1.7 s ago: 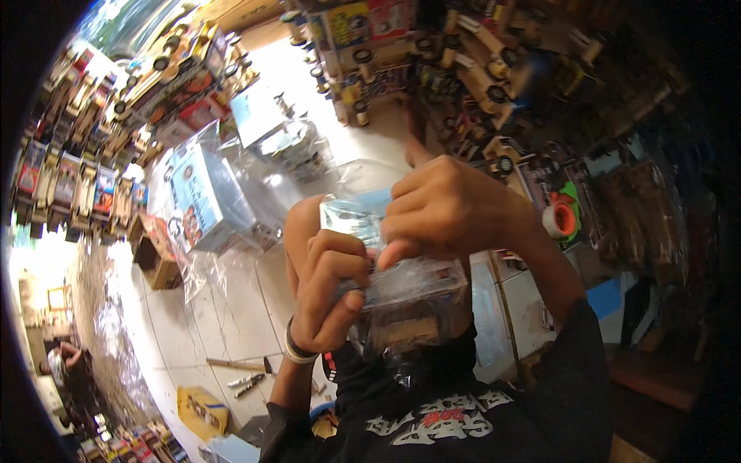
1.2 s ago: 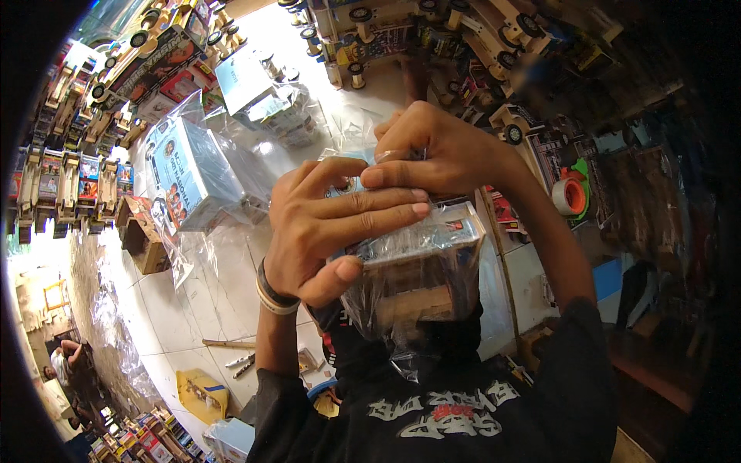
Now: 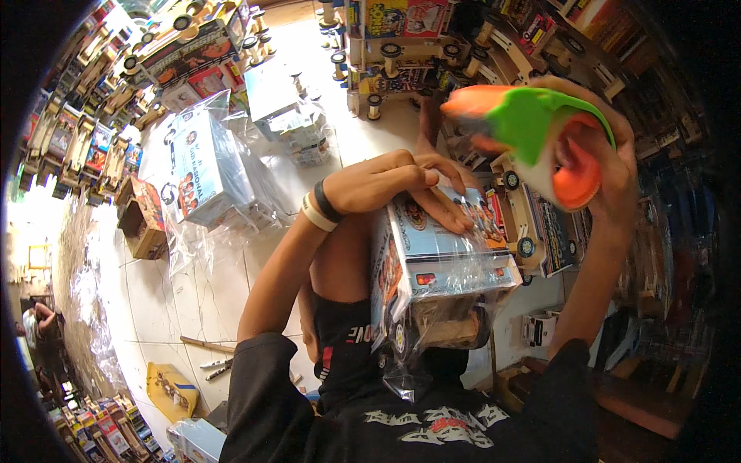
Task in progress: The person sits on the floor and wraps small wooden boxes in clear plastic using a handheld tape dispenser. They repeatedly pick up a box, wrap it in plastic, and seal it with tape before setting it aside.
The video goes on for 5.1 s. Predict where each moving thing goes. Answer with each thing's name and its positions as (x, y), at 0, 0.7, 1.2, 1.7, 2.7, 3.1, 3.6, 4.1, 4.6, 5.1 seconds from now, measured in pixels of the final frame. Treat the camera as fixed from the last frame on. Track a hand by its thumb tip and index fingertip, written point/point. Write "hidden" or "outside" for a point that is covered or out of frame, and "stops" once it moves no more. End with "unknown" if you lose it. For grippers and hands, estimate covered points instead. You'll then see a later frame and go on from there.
light blue toy truck in clear plastic: (442, 260) (445, 267) (417, 260) (413, 266) (371, 263) (385, 256) (375, 266) (389, 284) (409, 279) (415, 285)
green and orange tape dispenser: (544, 139) (377, 200) (519, 230) (521, 256) (561, 237) (562, 237) (566, 223) (555, 191) (352, 223) (366, 231)
left hand: (432, 189)/(452, 193) (380, 177)/(398, 175) (377, 153)/(406, 218) (449, 312)/(480, 252) (393, 157)/(397, 159) (412, 333)/(426, 278) (392, 211)/(394, 192) (430, 344)/(399, 274) (458, 316)/(442, 266) (432, 321)/(420, 272)
right hand: (569, 128)/(548, 87) (381, 171)/(345, 192) (548, 226)/(538, 210) (545, 248)/(540, 234) (570, 243)/(574, 233) (567, 244)/(569, 237) (576, 232)/(577, 226) (570, 200)/(568, 187) (357, 195)/(317, 198) (397, 212)/(341, 214)

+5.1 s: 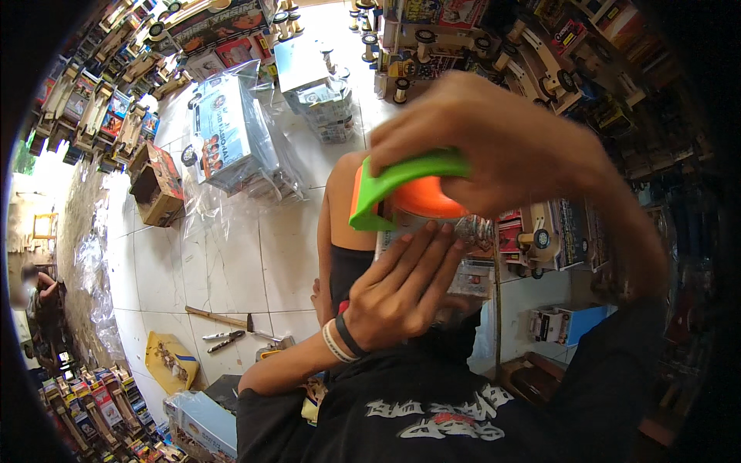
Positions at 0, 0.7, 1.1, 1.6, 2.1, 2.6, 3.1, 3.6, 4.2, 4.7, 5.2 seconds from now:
light blue toy truck in clear plastic: (446, 255) (399, 235) (392, 213) (410, 240) (491, 281) (504, 303) (458, 235) (426, 235) (426, 242) (422, 241) (428, 237)
green and orange tape dispenser: (411, 191) (517, 231) (567, 206) (565, 224) stops
left hand: (459, 293)/(453, 241) (410, 309)/(435, 207) (474, 291)/(462, 214) (365, 165)/(401, 111) (473, 232)/(469, 189) (385, 186)/(393, 193) (385, 186)/(393, 193) (377, 171)/(384, 172) (432, 217)/(440, 209) (436, 214)/(445, 212) (461, 223)/(473, 214)
right hand: (444, 175)/(390, 171) (526, 242)/(507, 226) (578, 197)/(571, 180) (573, 226)/(590, 228) (500, 259)/(544, 194) (573, 311)/(565, 266) (497, 249)/(491, 226) (447, 222)/(443, 194) (431, 230)/(431, 199) (450, 222)/(451, 215) (451, 232)/(453, 223)

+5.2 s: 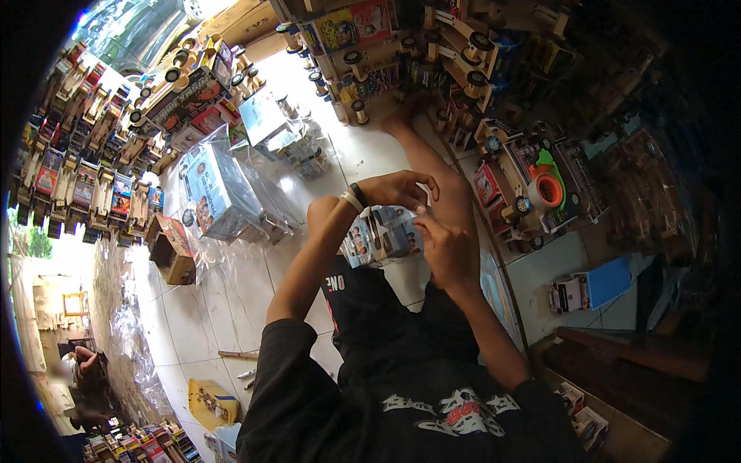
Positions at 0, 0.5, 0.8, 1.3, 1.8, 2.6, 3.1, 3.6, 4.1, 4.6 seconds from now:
light blue toy truck in clear plastic: (382, 235) (387, 236) (389, 230) (395, 232) (394, 233) (394, 235) (390, 237) (387, 229) (399, 228) (400, 229)
green and orange tape dispenser: (546, 186) (546, 186) (546, 186) (546, 186) (546, 186) (546, 186) (546, 186) (546, 186) (545, 178) (512, 163)
left hand: (425, 215)/(437, 204) (416, 211)/(411, 194) (396, 226)/(380, 219) (391, 228)/(398, 213) (385, 223)/(388, 214) (388, 223)/(390, 222) (387, 222)/(383, 216) (378, 249)/(385, 222) (381, 254)/(386, 226) (384, 256)/(387, 225)
right hand: (414, 225)/(413, 216) (418, 231)/(417, 226) (404, 216)/(403, 211) (399, 224)/(400, 217) (398, 229)/(399, 222) (391, 219)/(393, 214) (392, 228)/(392, 222) (383, 225)/(385, 222) (530, 179)/(556, 174) (523, 173)/(533, 163)

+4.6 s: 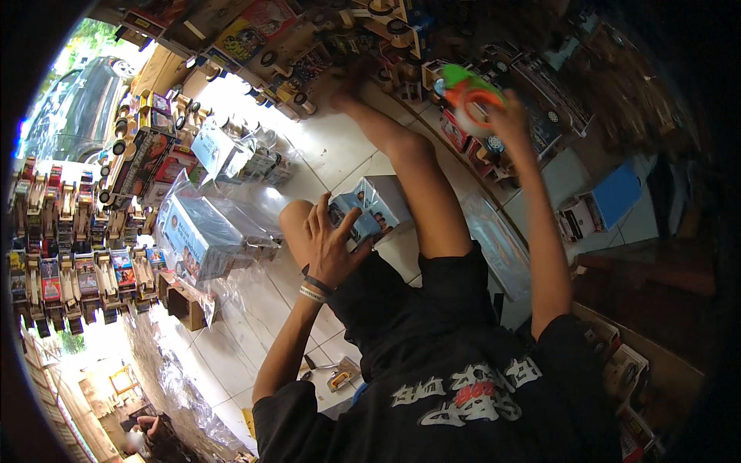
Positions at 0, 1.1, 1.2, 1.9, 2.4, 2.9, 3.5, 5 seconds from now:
light blue toy truck in clear plastic: (370, 211) (370, 220) (369, 219) (361, 210) (363, 209) (364, 209) (354, 218) (369, 214)
green and orange tape dispenser: (472, 100) (353, 173) (352, 173) (400, 243) (414, 258) (398, 253) (536, 176) (566, 178)
left hand: (366, 241)/(358, 211) (369, 242)/(358, 211) (369, 242)/(358, 211) (366, 242)/(351, 212) (363, 243)/(377, 226) (359, 245)/(377, 237) (356, 252)/(384, 232) (396, 215)/(365, 179)
right hand: (486, 107)/(494, 92) (348, 161)/(338, 155) (351, 163)/(339, 157) (420, 248)/(410, 223) (434, 260)/(421, 236) (404, 253)/(396, 240) (551, 187)/(547, 170) (579, 195)/(572, 186)

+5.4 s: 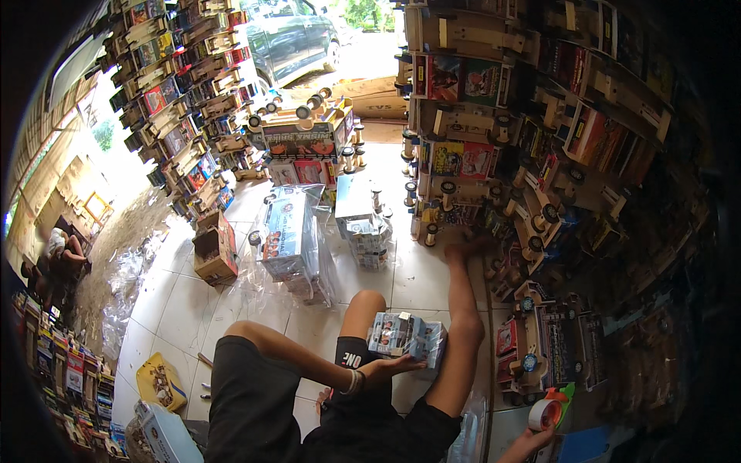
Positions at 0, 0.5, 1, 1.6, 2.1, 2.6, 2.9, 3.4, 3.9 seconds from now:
light blue toy truck in clear plastic: (408, 339) (411, 343) (372, 251) (336, 167) (336, 185) (341, 186) (350, 187) stops
green and orange tape dispenser: (550, 410) (552, 423) (556, 421) (558, 420) (552, 403) (556, 403) (557, 396) (567, 361) (565, 355)
left hand: (397, 368)/(424, 362) (397, 370)/(429, 354) (354, 233)/(336, 200) (322, 185)/(339, 188) (314, 209)/(317, 222) (339, 229)/(343, 235) (350, 234)/(344, 238) (352, 236)/(347, 243) (252, 286)/(236, 275)
right hand: (556, 421)/(553, 415) (557, 434)/(555, 429) (556, 435)/(557, 425) (557, 436)/(558, 426) (553, 421)/(554, 412) (559, 420)/(558, 411) (562, 413)/(561, 406) (573, 368)/(579, 369) (578, 364)/(588, 363)

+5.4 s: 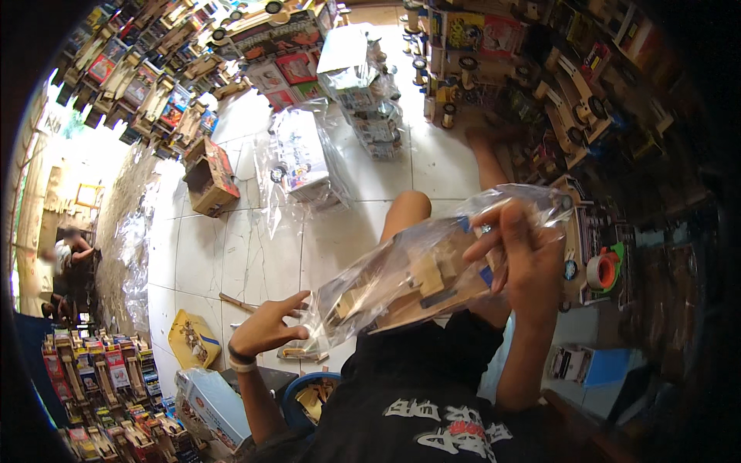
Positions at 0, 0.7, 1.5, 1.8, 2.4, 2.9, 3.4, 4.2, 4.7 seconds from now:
green and orange tape dispenser: (604, 269) (604, 269) (604, 269) (604, 269) (604, 269) (604, 269) (604, 269) (604, 269) (528, 238)
light blue toy truck in clear plastic: (419, 272) (391, 243) (482, 179) (485, 212) (432, 253) (428, 265) (421, 260) (429, 273) (457, 277)
left hand: (314, 342)/(304, 288) (254, 220)/(244, 212) (320, 239)/(316, 236) (382, 332)/(376, 330) (443, 182)/(434, 160) (393, 226)/(402, 224) (440, 233)/(448, 224) (473, 256)/(477, 245) (490, 260)/(510, 240)
right hand: (510, 202)/(477, 223) (561, 200)/(541, 216) (626, 32)/(604, 85) (579, 77)/(563, 128) (414, 424)/(445, 414) (471, 293)/(460, 274) (435, 306)/(440, 273) (614, 276)/(616, 275) (551, 240)/(551, 220)

